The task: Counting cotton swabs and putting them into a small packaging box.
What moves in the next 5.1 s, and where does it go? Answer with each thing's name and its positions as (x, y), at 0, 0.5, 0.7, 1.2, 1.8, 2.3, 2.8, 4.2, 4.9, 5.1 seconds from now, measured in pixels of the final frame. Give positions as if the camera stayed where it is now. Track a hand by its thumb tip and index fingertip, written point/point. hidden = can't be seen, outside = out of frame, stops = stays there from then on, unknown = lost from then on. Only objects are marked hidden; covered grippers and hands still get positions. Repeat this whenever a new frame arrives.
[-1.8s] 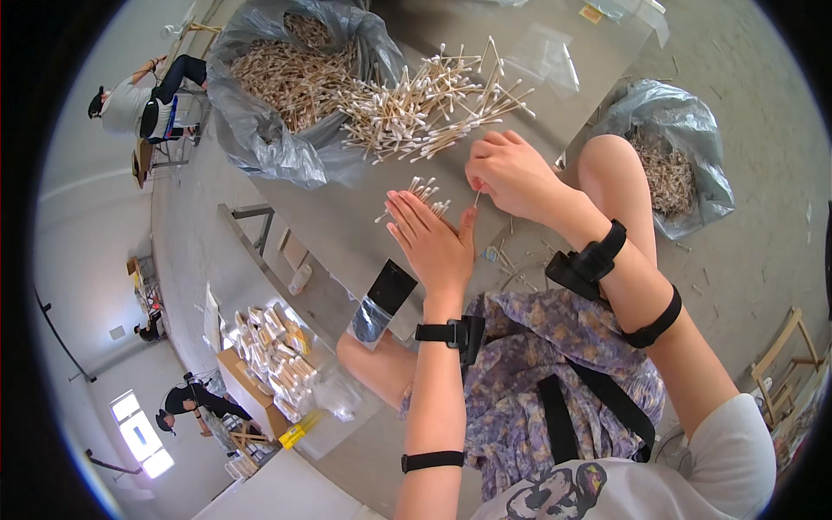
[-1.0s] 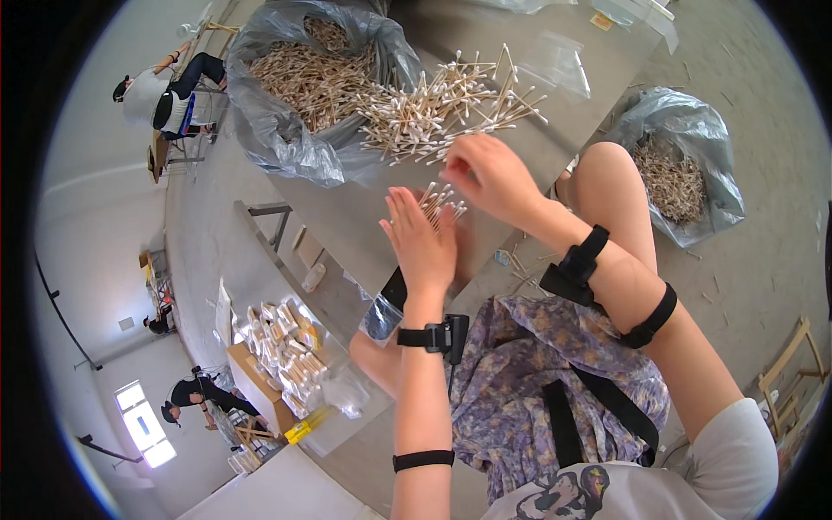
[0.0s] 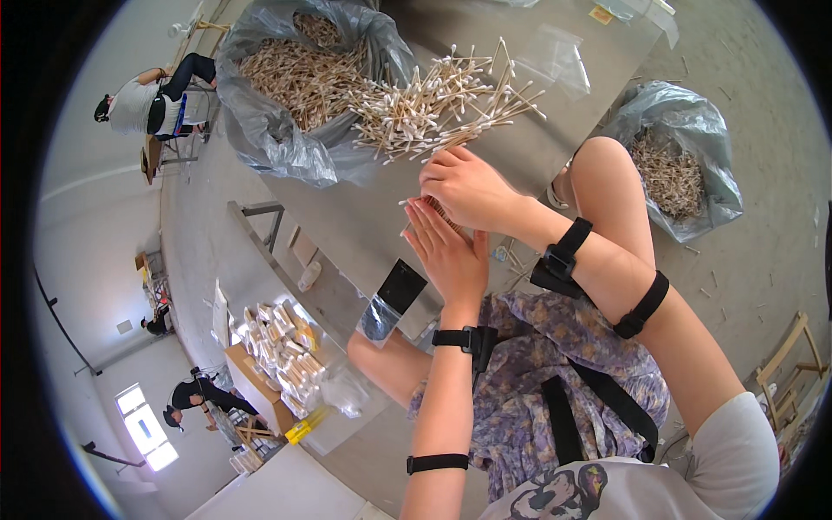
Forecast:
bunch of cotton swabs: hidden hidden hidden (460, 234) (450, 226) (435, 203) (439, 204) (428, 222) stops
right hand: (440, 201)/(428, 195) (437, 202)/(434, 198) (439, 196)/(440, 191) (438, 181)/(434, 171) (435, 198)/(419, 193) (438, 169)/(422, 160) (445, 160)/(427, 151) (428, 175)/(418, 161) (425, 200)/(411, 174) (425, 201)/(410, 176)

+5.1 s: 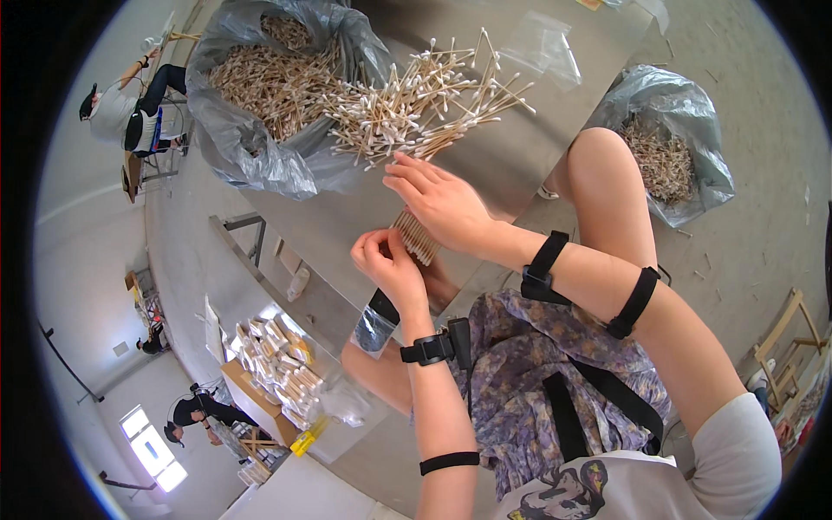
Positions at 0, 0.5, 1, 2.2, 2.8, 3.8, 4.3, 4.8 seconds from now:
left hand: (393, 229)/(387, 234) (311, 316)/(281, 333) unknown
right hand: (411, 204)/(394, 179) (418, 153)/(411, 128) (434, 186)/(427, 182) (652, 143)/(650, 128) (457, 190)/(440, 189) (465, 186)/(458, 197) stops

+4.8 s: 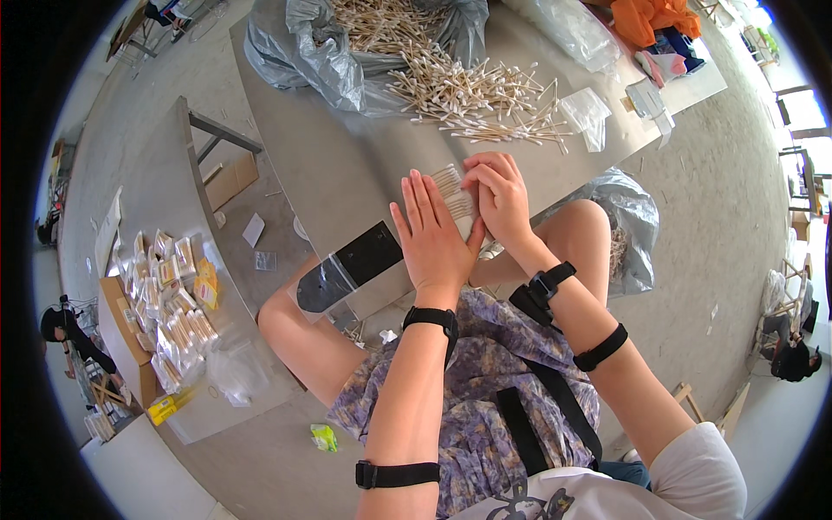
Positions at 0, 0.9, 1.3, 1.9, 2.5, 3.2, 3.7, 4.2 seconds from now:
bunch of cotton swabs: (446, 196) (447, 195) (448, 195) (447, 196) (450, 202) (457, 206) (447, 214) (447, 222)
right hand: (477, 181)/(471, 183) (475, 178)/(469, 177) (476, 178)/(470, 179) (474, 179)/(466, 175) (454, 167)/(451, 163) (487, 176)/(485, 165) (483, 169)/(463, 159) (433, 191)/(410, 157)

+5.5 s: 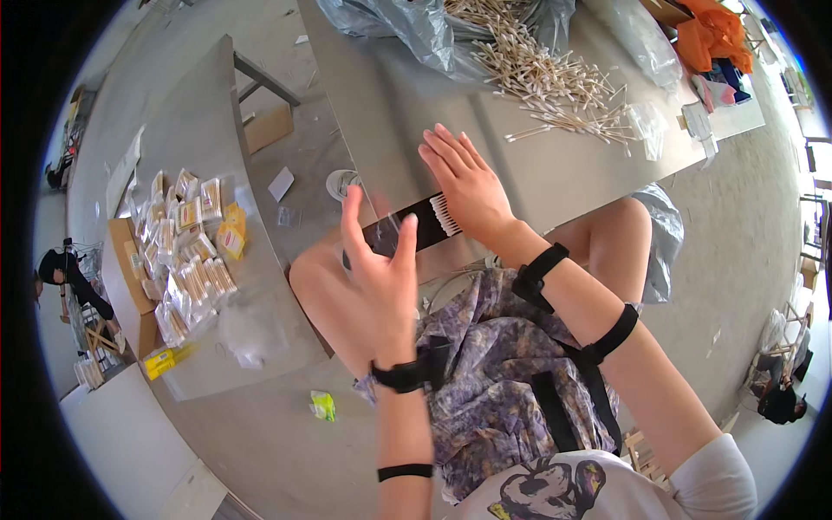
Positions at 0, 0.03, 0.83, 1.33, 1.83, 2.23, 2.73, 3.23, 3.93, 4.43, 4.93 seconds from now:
bunch of cotton swabs: (455, 211) (455, 209) (427, 223) (404, 233) (398, 234) (401, 231) stops
yellow label card: hidden hidden hidden hidden hidden hidden (230, 236) (247, 224) (427, 221) (424, 217) (406, 227)
small clear plastic bag: (373, 242) (373, 242) (384, 241) (388, 239) (385, 239) (380, 242) (380, 242) (380, 242) (380, 242) (392, 231) (392, 231)
left hand: (411, 215)/(362, 190) (408, 227)/(361, 195) (414, 255)/(387, 217) (418, 250)/(394, 212) (407, 235)/(376, 208) (285, 225)/(268, 220) (231, 230)/(212, 236) (247, 223)/(245, 225) (351, 230)/(324, 220) (391, 225)/(365, 208) (391, 225)/(369, 208)
right hand: (439, 178)/(426, 146) (438, 178)/(424, 147) (416, 189)/(394, 159) (396, 198)/(372, 170) (435, 170)/(419, 145) (447, 171)/(439, 150) (444, 180)/(430, 155) (444, 177)/(434, 154) (435, 218)/(442, 209) (430, 214)/(445, 200) (415, 223)/(430, 215)

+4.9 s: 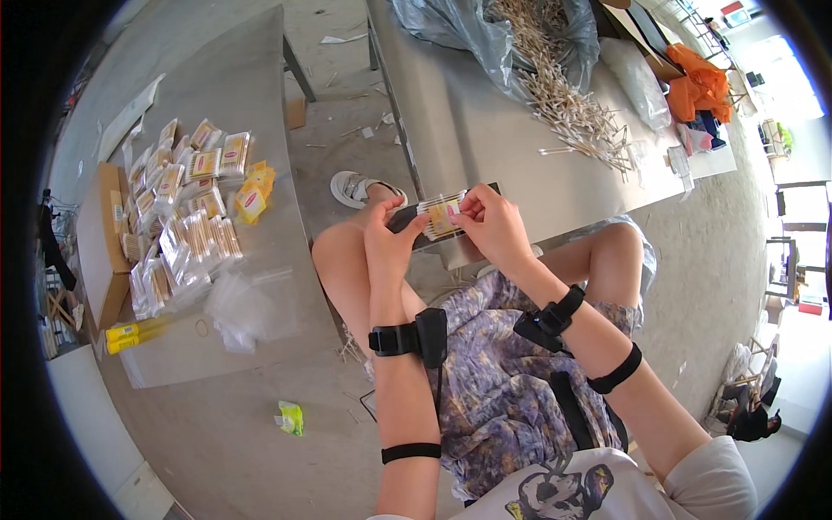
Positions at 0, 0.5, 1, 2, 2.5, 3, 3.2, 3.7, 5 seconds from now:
bunch of cotton swabs: (445, 216) (448, 217) (423, 223) (439, 220) stops
yellow label card: (445, 217) (445, 219) (418, 225) (434, 221) stops
bunch of cotton swabs: hidden hidden hidden (545, 165) (514, 189) (511, 186) (511, 186) (503, 185) (509, 192)
left hand: (427, 215)/(403, 198) (432, 217)/(404, 199) (423, 218)/(398, 202) (520, 177)/(522, 168) (504, 205)/(502, 193) (499, 195)/(500, 182) (498, 195)/(499, 180) (490, 193)/(491, 182) (498, 200)/(501, 184)
right hand: (453, 215)/(467, 210) (488, 182)/(481, 173) (498, 177)/(501, 149) (567, 172)/(568, 157) (533, 186)/(530, 170) (528, 186)/(525, 172) (528, 184)/(525, 174) (543, 176)/(541, 163) (526, 189)/(518, 180)

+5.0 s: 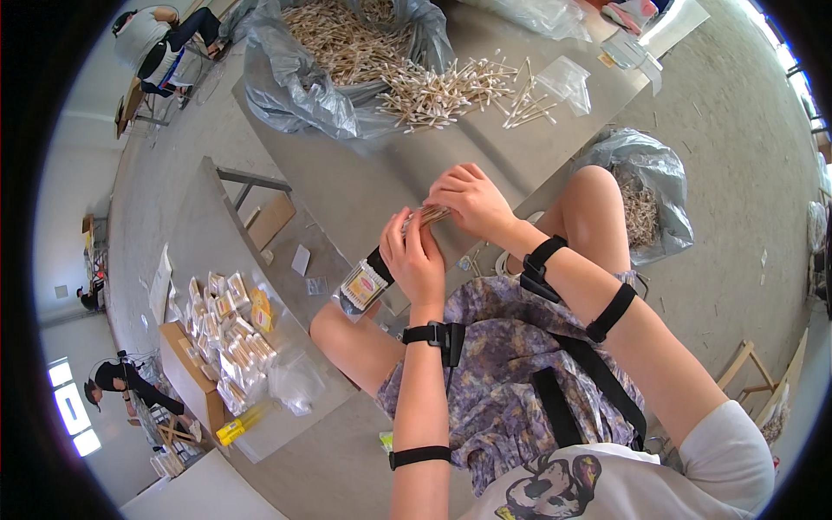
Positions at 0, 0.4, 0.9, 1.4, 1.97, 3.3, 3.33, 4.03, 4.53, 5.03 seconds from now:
bunch of cotton swabs: (430, 214) (424, 209) (414, 199) (420, 215) (408, 182) (425, 213) stops
single cotton swab: hidden hidden (440, 145) (438, 147) (436, 145) (441, 142) (439, 143) (455, 137) stops
left hand: (424, 227)/(418, 213) (459, 223)/(417, 195) (455, 215)/(412, 185) (470, 235)/(424, 208) (429, 185)/(393, 155) (439, 233)/(401, 205) (439, 235)/(401, 208) unknown
right hand: (447, 200)/(433, 199) (452, 189)/(440, 178) (448, 180)/(439, 165) (446, 181)/(442, 171) (449, 188)/(443, 165) (459, 186)/(445, 167) (462, 182)/(449, 163) (447, 166)/(437, 153) (454, 167)/(449, 148) (449, 174)/(445, 162)

